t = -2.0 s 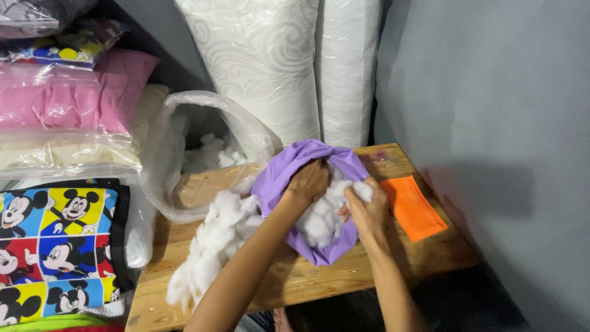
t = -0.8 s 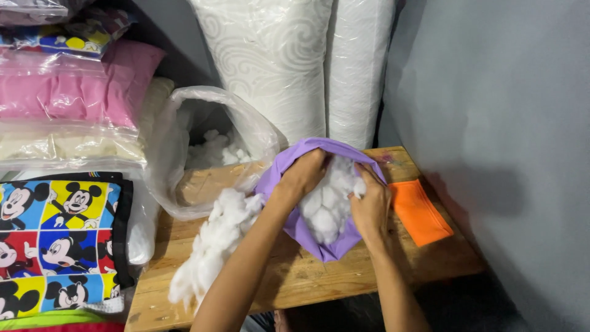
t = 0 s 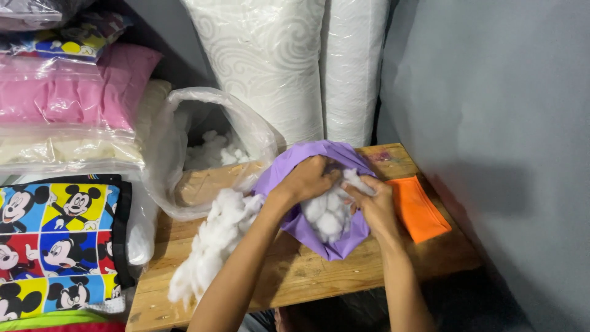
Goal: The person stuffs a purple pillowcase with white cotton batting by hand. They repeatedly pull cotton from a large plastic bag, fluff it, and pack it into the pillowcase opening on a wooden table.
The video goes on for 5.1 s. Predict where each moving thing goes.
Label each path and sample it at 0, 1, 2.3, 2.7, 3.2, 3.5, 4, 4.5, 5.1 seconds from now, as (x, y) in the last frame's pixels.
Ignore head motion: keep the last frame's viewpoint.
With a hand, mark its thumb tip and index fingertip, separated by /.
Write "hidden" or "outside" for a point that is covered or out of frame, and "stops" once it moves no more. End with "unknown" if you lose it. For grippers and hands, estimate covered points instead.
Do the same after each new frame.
purple pillowcase stuffed with cotton: (317, 198) (319, 198) (318, 196) (322, 199) (325, 195) (325, 196) (324, 204) (346, 219) (339, 197)
small tuft of white cotton: (357, 182) (371, 184) (368, 188) hidden hidden hidden hidden hidden hidden
left hand: (343, 172)/(341, 171) (329, 173)/(330, 170) (325, 173)/(330, 168) (317, 183)/(318, 181) (338, 202)/(337, 188) (328, 217)/(328, 198) (338, 229)/(341, 202) (348, 255)/(339, 243) (284, 194)/(279, 203)
right hand: (343, 186)/(345, 180) (360, 187)/(367, 180) (364, 190)/(370, 187) (339, 178)/(334, 168) (346, 187)/(336, 170) (353, 189)/(346, 177) (362, 205)/(361, 179) (397, 230)/(393, 214) (398, 186)/(395, 195)

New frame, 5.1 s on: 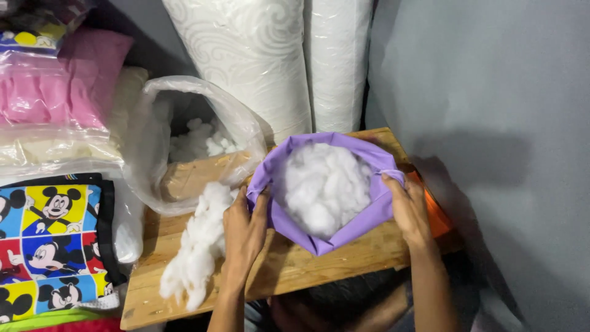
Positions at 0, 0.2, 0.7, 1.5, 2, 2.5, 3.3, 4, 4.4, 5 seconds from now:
purple pillowcase stuffed with cotton: (324, 190) (320, 189) (327, 197) (331, 177) (338, 164) (333, 147) (330, 150) (334, 145) (337, 149) (338, 156)
orange cloth: (433, 207) (433, 207) (417, 167) (418, 215) (353, 198) (338, 196) (330, 198) (333, 208) (341, 206) (348, 193)
left hand: (268, 191)/(264, 199) (273, 185)/(263, 201) (270, 192)/(269, 194) (260, 159)/(275, 164) (270, 150)/(283, 153) (268, 136)/(281, 141) (267, 141)/(280, 145) (277, 142)/(280, 161) (345, 198)/(299, 152) (343, 202)/(298, 162)
right hand: (383, 176)/(381, 185) (374, 171)/(371, 179) (395, 209)/(408, 192) (447, 246)/(437, 243) (375, 232)/(359, 226) (336, 238)/(331, 228) (332, 243)/(336, 233) (343, 261)/(347, 221) (354, 248)/(352, 226) (342, 222)/(355, 210)

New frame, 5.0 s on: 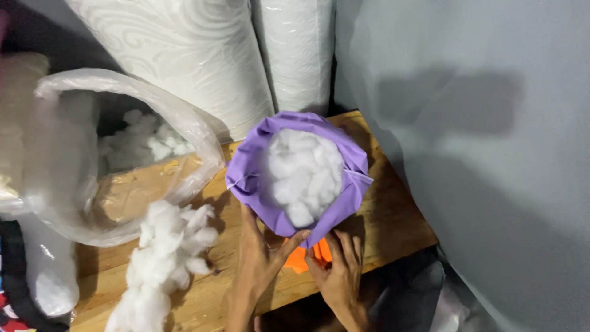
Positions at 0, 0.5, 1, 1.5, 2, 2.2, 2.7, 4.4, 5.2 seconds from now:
purple pillowcase stuffed with cotton: (299, 177) (293, 176) (297, 185) (297, 192) (300, 199) (300, 196) (296, 185) (305, 217) (287, 200)
orange cloth: (309, 255) (314, 254) (327, 248) (300, 268) (298, 270) (306, 270) (299, 268) hidden (284, 278)
left hand: (307, 235)/(250, 188) (291, 227)/(291, 239) (301, 246)/(290, 268) (268, 229)/(252, 266) (277, 269)/(278, 258) (291, 273)/(283, 262) (296, 261)/(292, 260) (306, 268)/(296, 261) (290, 285)/(292, 269)
right hand: (308, 246)/(322, 231) (311, 255)/(328, 242) (302, 248)/(330, 235) (305, 270)/(345, 239) (304, 267)/(342, 250) (311, 261)/(341, 243) (312, 269)/(308, 262) (329, 294)/(341, 252) (325, 241)/(333, 214)

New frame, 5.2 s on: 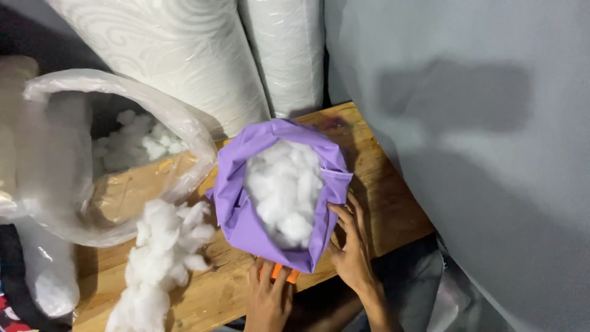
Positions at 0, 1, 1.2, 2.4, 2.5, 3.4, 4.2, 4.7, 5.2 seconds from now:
purple pillowcase stuffed with cotton: (281, 194) (302, 202) stops
orange cloth: (282, 272) (361, 303) (363, 304) (300, 280) (303, 281) (342, 257) (389, 200) (399, 206) (399, 206)
left hand: (288, 279)/(289, 263) (369, 331)/(351, 268) outside/(357, 276) (265, 264)/(251, 291) (267, 265)/(264, 288) (392, 290)/(363, 245) (263, 258)/(253, 255) (239, 258)/(226, 266) (285, 266)/(273, 279)
right hand: (321, 233)/(328, 207) (370, 294)/(373, 282) (382, 288)/(380, 296) (348, 260)/(332, 248) (349, 257)/(340, 256) (385, 274)/(377, 262) (398, 199)/(414, 185) (417, 260)/(419, 258) (405, 238)/(412, 238)

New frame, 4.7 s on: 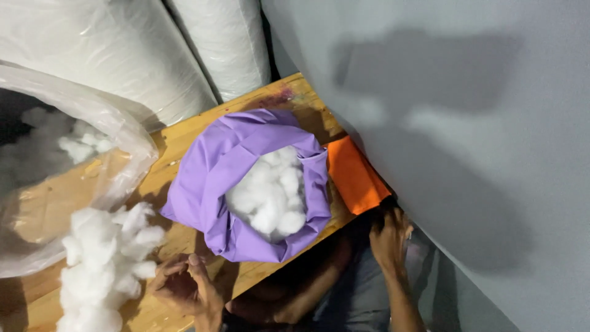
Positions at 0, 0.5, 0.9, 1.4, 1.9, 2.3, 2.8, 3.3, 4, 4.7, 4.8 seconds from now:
purple pillowcase stuffed with cotton: (251, 186) (251, 186) (253, 190) (237, 176) (224, 193) (221, 189) (226, 194) (238, 194) (236, 190) (243, 193) (242, 192)
small clear bottle with orange cap: hidden hidden (395, 226) (293, 269) hidden hidden hidden hidden hidden hidden hidden
left hand: (192, 261)/(178, 272) (243, 260)/(234, 275) (266, 242)/(252, 283) (234, 223)/(244, 238) (217, 243)/(227, 274) (211, 238)/(225, 272) (204, 258)/(233, 280) (280, 265)/(225, 245) (273, 247)/(235, 231) (282, 257)/(235, 235) (279, 257)/(232, 235)
right hand: (379, 226)/(381, 224) (367, 207)/(373, 206) (383, 228)/(392, 216) (298, 268)/(305, 252) (261, 255)/(283, 218) (257, 251)/(272, 224) (328, 225)/(321, 227) (289, 217)/(304, 208) (298, 214)/(308, 213) (324, 200)/(319, 206) (327, 198)/(324, 205)

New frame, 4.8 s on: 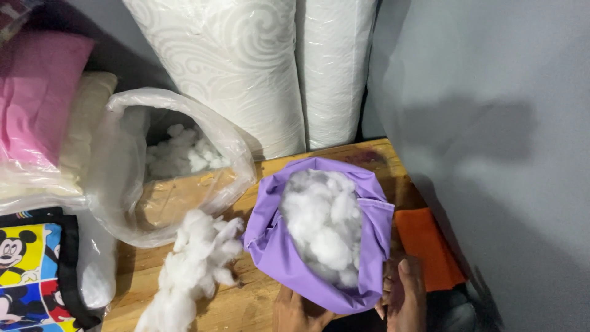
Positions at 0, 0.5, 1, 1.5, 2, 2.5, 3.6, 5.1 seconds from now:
purple pillowcase stuffed with cotton: (320, 232) (320, 232) (315, 225) (315, 228) (315, 219) (318, 223) (318, 223) (314, 229)
left hand: (337, 305)/(301, 269) (271, 314)/(270, 322) (263, 251)/(239, 234) (261, 235)/(226, 220) (247, 197)/(244, 188) (262, 217)/(267, 171) (268, 221)/(276, 167) (297, 208)/(297, 187)
right hand: (403, 262)/(396, 268) (413, 264)/(416, 272) (377, 235)/(385, 218) (379, 223)/(398, 214) (364, 186)/(348, 155) (347, 199)/(335, 187) (306, 197)/(295, 184) (321, 272)/(315, 229)

